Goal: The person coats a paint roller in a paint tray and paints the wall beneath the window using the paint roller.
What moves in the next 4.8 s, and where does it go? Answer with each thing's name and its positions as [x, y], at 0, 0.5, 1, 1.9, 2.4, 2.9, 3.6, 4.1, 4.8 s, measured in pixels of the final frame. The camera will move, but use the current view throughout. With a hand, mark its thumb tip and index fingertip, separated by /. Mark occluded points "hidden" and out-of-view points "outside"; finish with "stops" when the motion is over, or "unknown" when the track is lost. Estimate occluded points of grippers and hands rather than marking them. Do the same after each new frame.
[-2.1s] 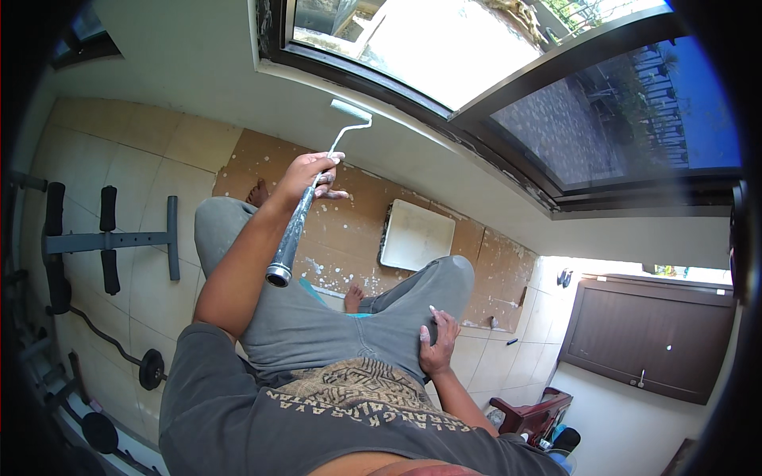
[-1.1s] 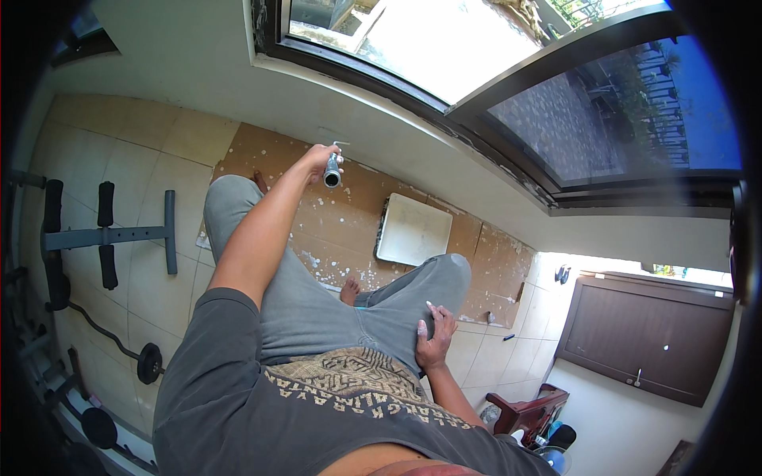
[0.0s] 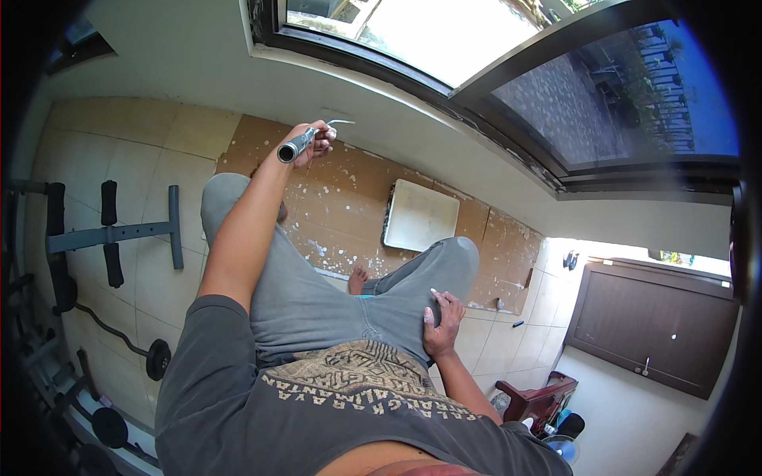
long-handled mini paint roller: [314, 132] [306, 162] [315, 146] [315, 119] [285, 135] [261, 135] [281, 122] [299, 128] [286, 115]
left hand: [328, 127]/[333, 132] [316, 154]/[310, 158] [324, 139]/[319, 144] [328, 109]/[320, 117] [298, 114]/[317, 116] [280, 112]/[302, 112] [294, 106]/[296, 111] [307, 120]/[301, 125] [297, 106]/[295, 111]

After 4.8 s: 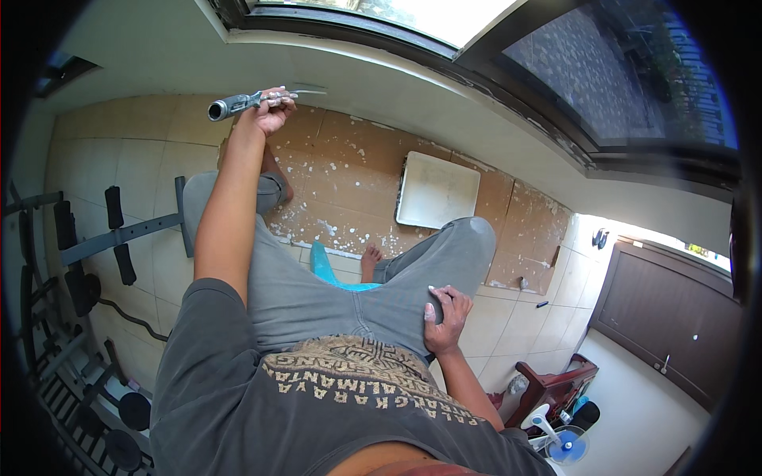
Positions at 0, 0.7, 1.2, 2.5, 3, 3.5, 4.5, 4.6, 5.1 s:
long-handled mini paint roller: [269, 98] [287, 130] [298, 130] [291, 150] [339, 199] [377, 204] [335, 168] [341, 178] [390, 188]
left hand: [280, 86]/[278, 91] [293, 118]/[293, 124] [303, 116]/[304, 119] [292, 123]/[300, 122] [339, 167]/[343, 164] [380, 181]/[366, 172] [214, 94]/[224, 81] [214, 94]/[224, 81] [227, 89]/[241, 77]
right hand: [428, 306]/[435, 291] [428, 308]/[435, 294] [429, 302]/[435, 288] [421, 288]/[425, 275] [366, 236]/[344, 234] [381, 237]/[378, 230] [332, 176]/[332, 175] [342, 200]/[342, 192] [390, 210]/[389, 206]

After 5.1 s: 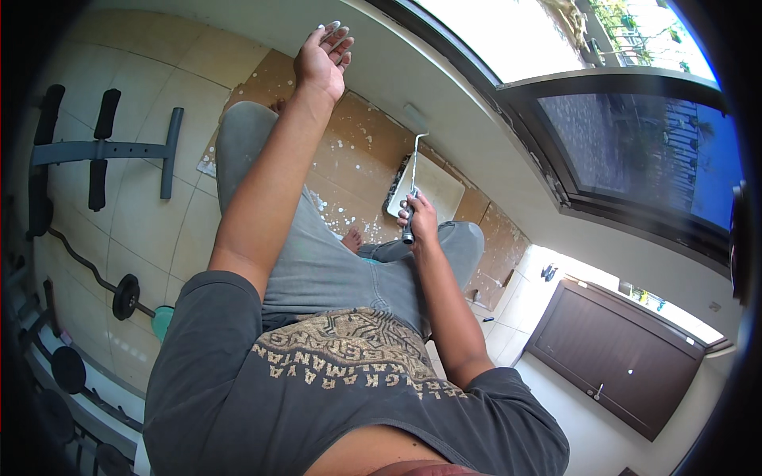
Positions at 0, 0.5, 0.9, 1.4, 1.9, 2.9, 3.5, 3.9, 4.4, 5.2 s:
long-handled mini paint roller: [414, 176] [397, 163] [413, 177] [368, 139] [422, 173] [420, 175] [457, 194] [481, 207] [430, 176] [500, 212]
left hand: [320, 29]/[336, 24] [330, 29]/[345, 26] [330, 30]/[346, 27] [325, 25]/[340, 23] [325, 28]/[341, 25] [353, 31]/[369, 30] stops
right hand: [409, 195]/[408, 192] [395, 176]/[396, 176] [405, 204]/[405, 191] [363, 145]/[361, 145] [418, 212]/[421, 194] [419, 186]/[417, 182] [459, 229]/[457, 212] [484, 250]/[483, 230] [434, 187]/[431, 181] [508, 258]/[505, 238]

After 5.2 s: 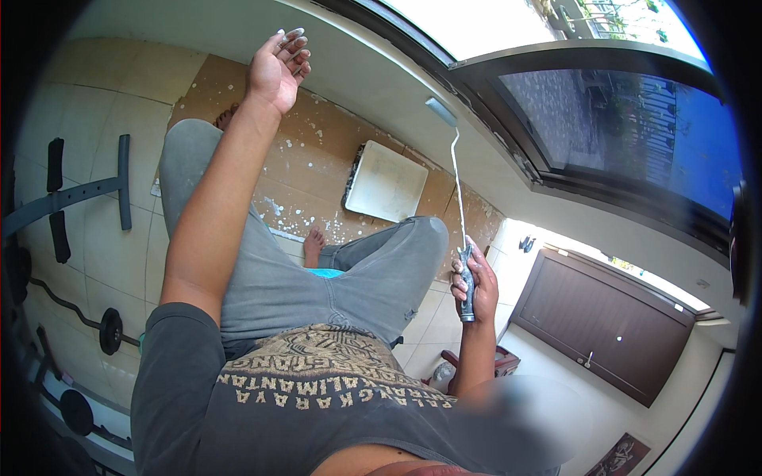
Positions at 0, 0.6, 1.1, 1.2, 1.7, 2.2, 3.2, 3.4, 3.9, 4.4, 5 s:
long-handled mini paint roller: [461, 209] [397, 177] [454, 204] [473, 215] [418, 183] [470, 214] [370, 167] [367, 162] [470, 213] [463, 242] [455, 238]
left hand: [280, 35]/[299, 32] [281, 33]/[299, 31] [286, 36]/[305, 35] [287, 37]/[306, 37] [311, 44]/[329, 45] [333, 55]/[349, 59] [312, 36]/[333, 37] [303, 37]/[323, 37] [263, 27]/[285, 22] [153, 42]/[172, 29] [177, 54]/[200, 43]
right hand: [471, 260]/[468, 236] [403, 189]/[399, 183] [464, 246]/[459, 226] [484, 263]/[479, 240] [425, 195]/[422, 191] [481, 258]/[476, 238] [373, 181]/[370, 177] [371, 176]/[368, 174] [477, 283]/[474, 249] [481, 286]/[476, 268] [474, 253]/[470, 249]

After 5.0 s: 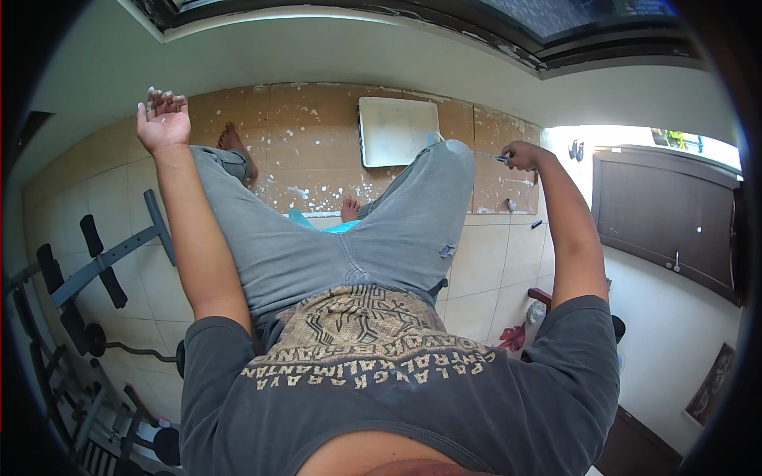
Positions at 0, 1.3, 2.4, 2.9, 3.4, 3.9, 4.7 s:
long-handled mini paint roller: [482, 155] [430, 119] [433, 115] [457, 121] [453, 135] [405, 159] [146, 155]
left hand: [143, 106]/[155, 89] [163, 70]/[178, 62] [153, 82]/[168, 73] [137, 112]/[148, 99] [159, 86]/[173, 75] [148, 97]/[161, 84] [168, 98]/[185, 87]
right hand: [508, 163]/[503, 161] [464, 114]/[462, 116] [475, 112]/[468, 112] [497, 130]/[496, 130] [505, 152]/[487, 150] [429, 183]/[420, 171] [146, 189]/[150, 160]

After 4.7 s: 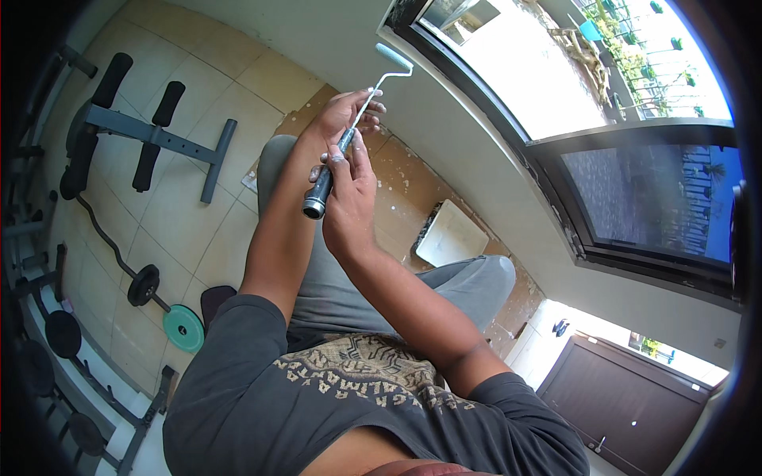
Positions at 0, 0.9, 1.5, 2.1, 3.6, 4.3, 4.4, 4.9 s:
long-handled mini paint roller: [354, 125] [322, 92] [329, 98] [341, 112] [297, 67] [300, 72] [299, 72] [308, 77]
left hand: [369, 91]/[385, 96] [345, 77]/[358, 78] [352, 90]/[361, 91] [354, 108]/[356, 111] [332, 52]/[347, 52] [329, 60]/[342, 59] [327, 60]/[340, 59] [334, 67]/[346, 68]
right hand: [335, 150]/[344, 128] [470, 260]/[477, 242] [456, 310]/[473, 292] [456, 309]/[472, 292] [458, 310]/[479, 289] stops

